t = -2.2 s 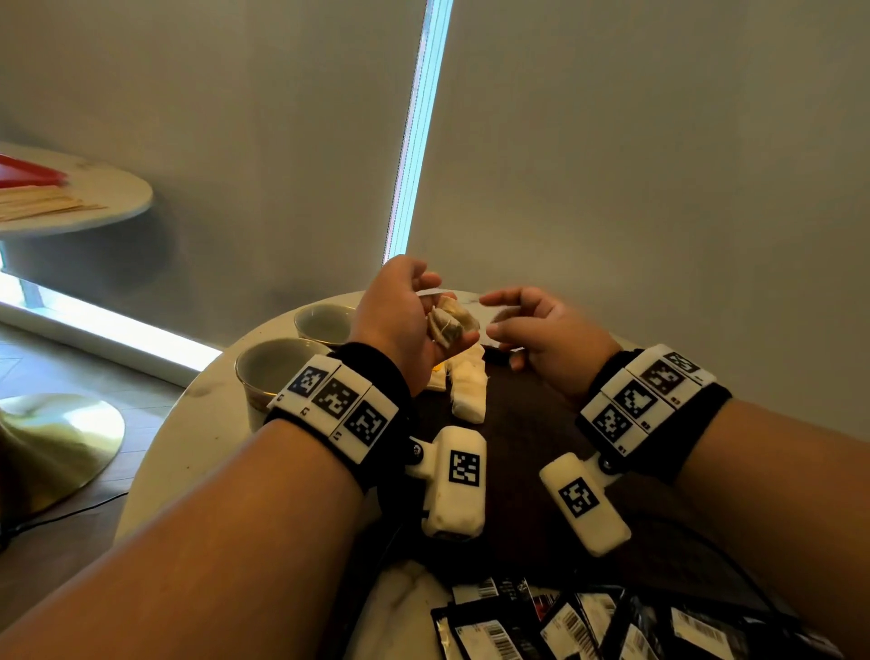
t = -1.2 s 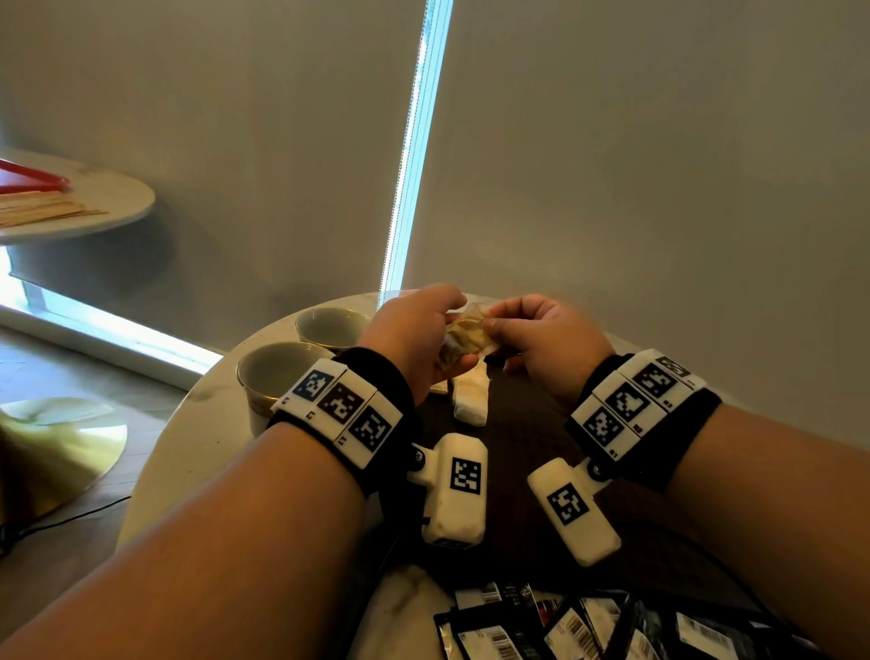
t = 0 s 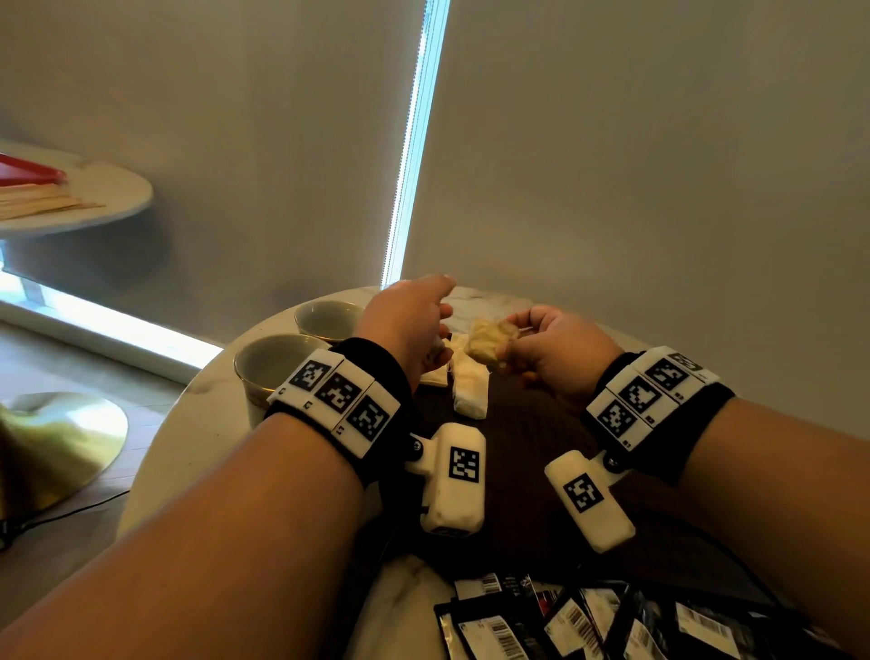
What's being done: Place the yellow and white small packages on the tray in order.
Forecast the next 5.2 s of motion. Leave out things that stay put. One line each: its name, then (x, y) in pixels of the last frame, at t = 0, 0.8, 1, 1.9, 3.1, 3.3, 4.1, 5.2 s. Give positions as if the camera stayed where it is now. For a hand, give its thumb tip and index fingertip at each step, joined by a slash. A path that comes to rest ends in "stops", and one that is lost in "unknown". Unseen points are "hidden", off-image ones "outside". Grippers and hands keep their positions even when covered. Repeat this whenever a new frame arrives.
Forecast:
pale tea bag: (489, 340) (470, 396) (470, 396) (470, 396) (470, 396) (470, 396) (470, 396) hidden
pale tea bag: hidden hidden hidden hidden (455, 321) (460, 323) (486, 311) (472, 387)
pale tea bag: hidden hidden hidden hidden (449, 334) (452, 336) (492, 496) (492, 496)
left hand: (452, 281)/(452, 292) (441, 280)/(445, 291) (439, 281)/(446, 292) (440, 284)/(448, 295) (442, 259)/(464, 274) (448, 260)/(469, 275) (476, 311)/(479, 308) (437, 262)/(449, 269)
right hand: (500, 357)/(498, 329) (492, 400)/(490, 380) (503, 381)/(492, 374) (503, 370)/(492, 367) (470, 327)/(468, 311) (469, 314)/(455, 327) (486, 322)/(485, 302) (479, 388)/(475, 372)

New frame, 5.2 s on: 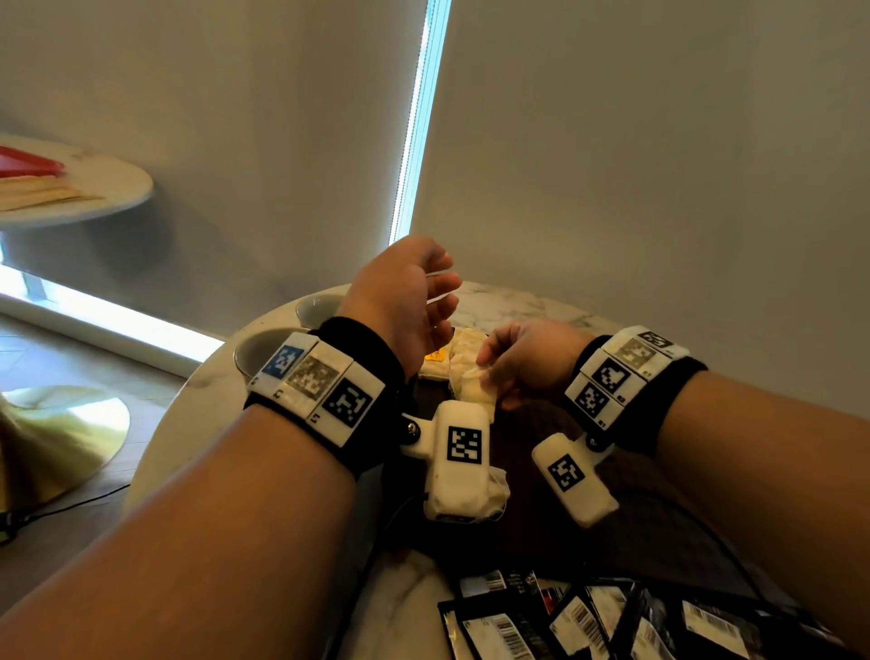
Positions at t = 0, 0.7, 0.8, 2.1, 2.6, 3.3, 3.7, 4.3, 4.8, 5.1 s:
pale tea bag: (496, 493) (496, 493) (496, 493) (502, 494) (513, 333) (511, 324) (504, 336) (490, 341) (474, 392) (475, 393)
left hand: (441, 255)/(453, 263) (437, 262)/(454, 268) (437, 262)/(454, 269) (432, 262)/(452, 271) (507, 317)/(507, 319) (502, 318)/(496, 324) (495, 322)/(495, 323) (481, 308)/(481, 316) (461, 292)/(462, 316) (461, 294)/(464, 319)
right hand: (483, 383)/(479, 367) (487, 395)/(466, 393) (487, 391)/(466, 391) (492, 480)/(478, 464) (513, 326)/(506, 331) (504, 335)/(507, 331) (505, 334)/(502, 327) (508, 323)/(507, 318) (491, 388)/(482, 378) (494, 370)/(489, 369)

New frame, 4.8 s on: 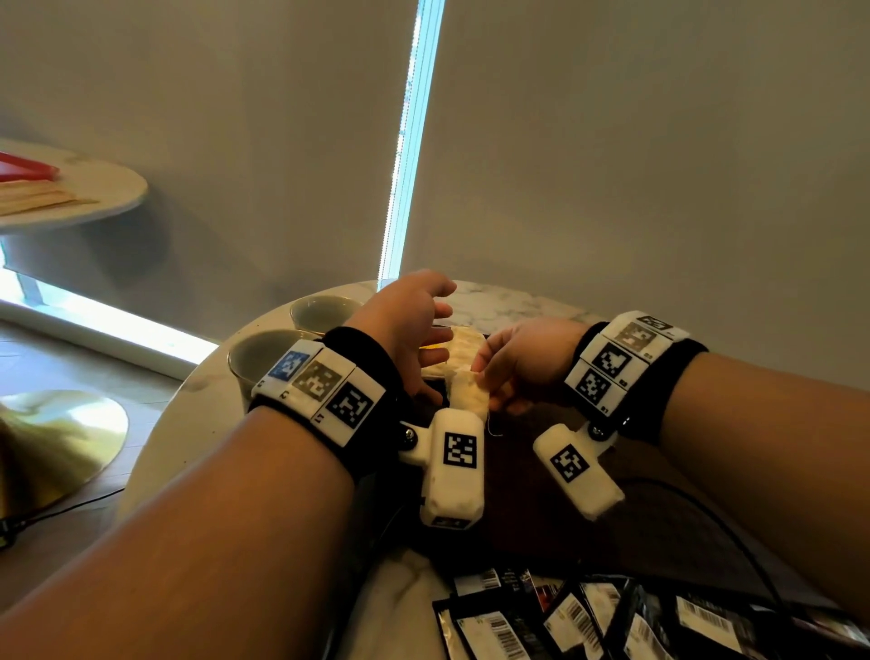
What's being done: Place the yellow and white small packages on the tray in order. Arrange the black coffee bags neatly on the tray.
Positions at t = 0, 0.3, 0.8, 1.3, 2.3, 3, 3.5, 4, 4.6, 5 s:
bunch of black coffee sachets: hidden hidden hidden hidden hidden outside outside outside outside (753, 607)
left hand: (454, 292)/(456, 316) (455, 294)/(458, 320) (454, 288)/(460, 313) (442, 285)/(454, 306) (473, 307)/(472, 347) (467, 296)/(480, 328) (521, 285)/(533, 307) (658, 325)/(660, 350) (607, 335)/(615, 361) (626, 339)/(630, 365)
right hand: (486, 388)/(477, 378) (489, 370)/(484, 368) (486, 389)/(478, 403) (476, 398)/(457, 397) (498, 266)/(499, 326) (576, 260)/(549, 326) (868, 646)/(776, 542) outside/(705, 604) outside/(678, 595) (805, 642)/(713, 562)

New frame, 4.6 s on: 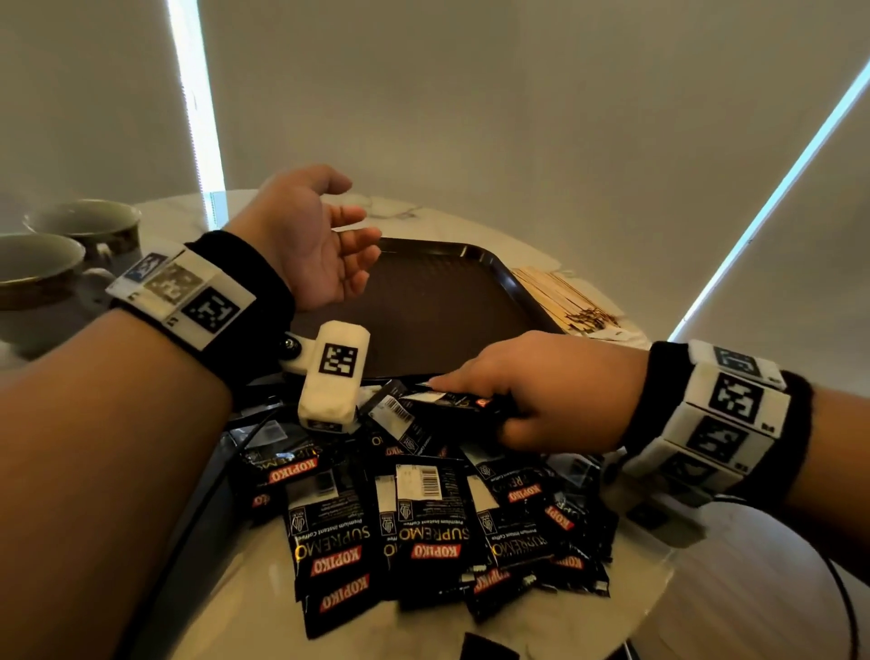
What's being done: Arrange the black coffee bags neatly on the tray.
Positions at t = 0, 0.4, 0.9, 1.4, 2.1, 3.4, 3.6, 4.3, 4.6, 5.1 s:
bunch of black coffee sachets: (459, 407) (468, 367) (457, 191) (411, 235) (419, 250) (396, 248) (399, 251) (425, 291) (433, 287) (432, 274)
few black coffee sachets: hidden hidden hidden hidden hidden (583, 415) (585, 419) (571, 418) (550, 361) (468, 269)
left hand: (350, 189)/(370, 215) (361, 188)/(380, 215) (424, 131)/(430, 228) (416, 178)/(448, 203) (417, 170)/(465, 226) (412, 179)/(420, 213) (412, 180)/(418, 216) (464, 211)/(459, 258) (468, 228)/(464, 265) (459, 213)/(487, 247)
right hand: (486, 418)/(411, 370) (479, 370)/(427, 339) (480, 218)/(457, 208) (409, 260)/(421, 138) (440, 240)/(436, 208) (607, 455)/(559, 378) (596, 455)/(546, 389) (560, 426)/(542, 412) (567, 346)/(563, 353) (481, 258)/(466, 269)

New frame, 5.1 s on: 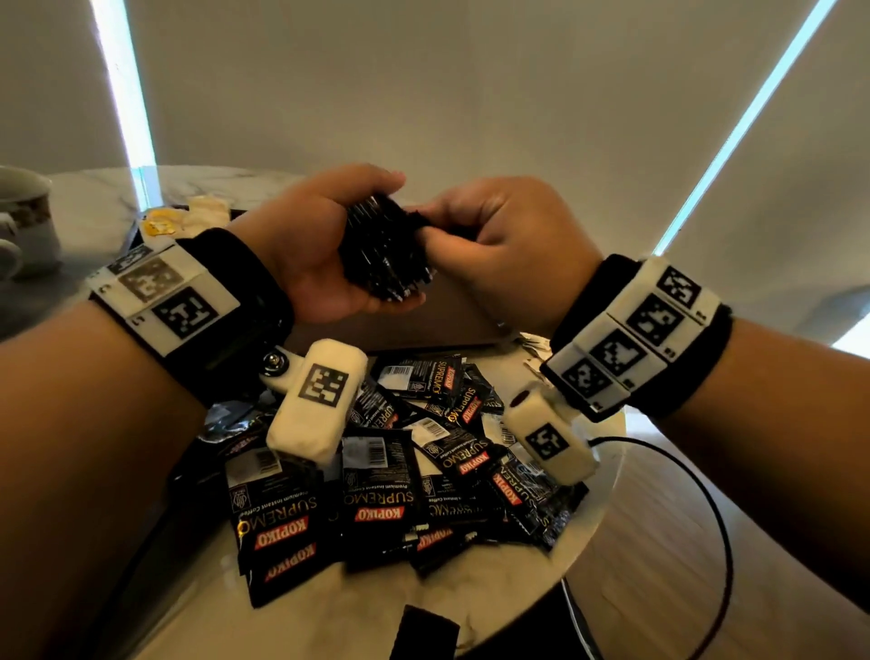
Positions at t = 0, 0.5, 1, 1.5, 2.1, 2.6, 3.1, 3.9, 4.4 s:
bunch of black coffee sachets: (378, 249) (369, 251) (365, 255) (368, 262) (381, 264) (379, 267) (382, 257) (359, 225) (386, 246)
few black Kopiko sachets: (517, 476) (522, 466) (533, 393) (524, 318) (423, 208) (416, 221) hidden hidden hidden
black Kopiko coffee sachet: hidden (557, 455) (557, 455) (557, 455) (557, 455) (557, 455) (557, 455) (568, 390) (424, 181)
left hand: (401, 186)/(430, 221) (377, 209)/(384, 218) (380, 208)/(380, 222) (394, 208)/(394, 229) (412, 185)/(463, 215) (418, 195)/(449, 229) (413, 190)/(438, 225) (376, 165)/(380, 194) (419, 180)/(453, 206)
right hand: (423, 230)/(410, 241) (530, 493)/(474, 401) (540, 403)/(496, 341) (542, 315)/(508, 280) (439, 226)/(425, 170) (427, 220)/(426, 193) (396, 304)/(419, 258) (546, 376)/(521, 363) (417, 207)/(438, 196)

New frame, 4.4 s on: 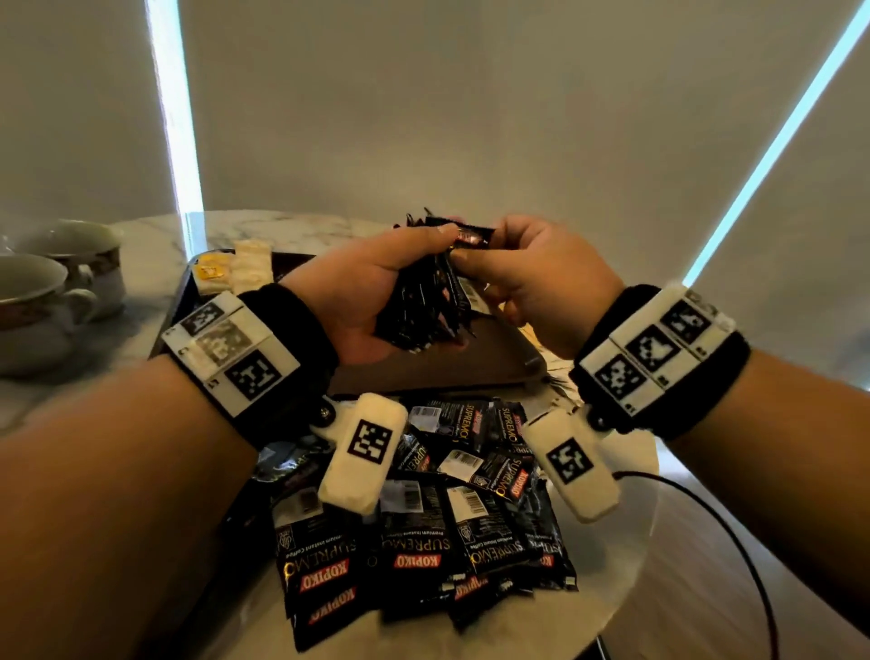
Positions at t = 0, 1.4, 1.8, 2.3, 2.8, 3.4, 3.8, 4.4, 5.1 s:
bunch of black coffee sachets: (424, 297) (404, 270) (407, 278) (391, 270) (384, 271) (374, 269) (371, 265) (405, 288) (386, 275)
black Kopiko coffee sachet: (447, 419) (447, 419) (447, 419) (446, 423) (475, 381) (494, 270) (509, 234) (422, 238) (387, 230)
black Kopiko coffee sachet: hidden hidden hidden hidden (441, 396) (449, 273) (455, 249) (479, 431) (468, 428)
left hand: (456, 238)/(486, 259) (430, 201)/(463, 240) (436, 237)/(453, 252) (409, 232)/(407, 238) (404, 234)/(401, 242) (401, 235)/(398, 241) (398, 235)/(405, 238) (440, 254)/(449, 251) (401, 244)/(403, 231)
right hand: (452, 260)/(472, 250) (403, 288)/(422, 235) (405, 290)/(439, 245) (456, 431)/(491, 410) (510, 381)/(497, 367) (519, 299)/(498, 268) (518, 257)/(506, 237) (441, 277)/(425, 272) (483, 476)/(451, 415)

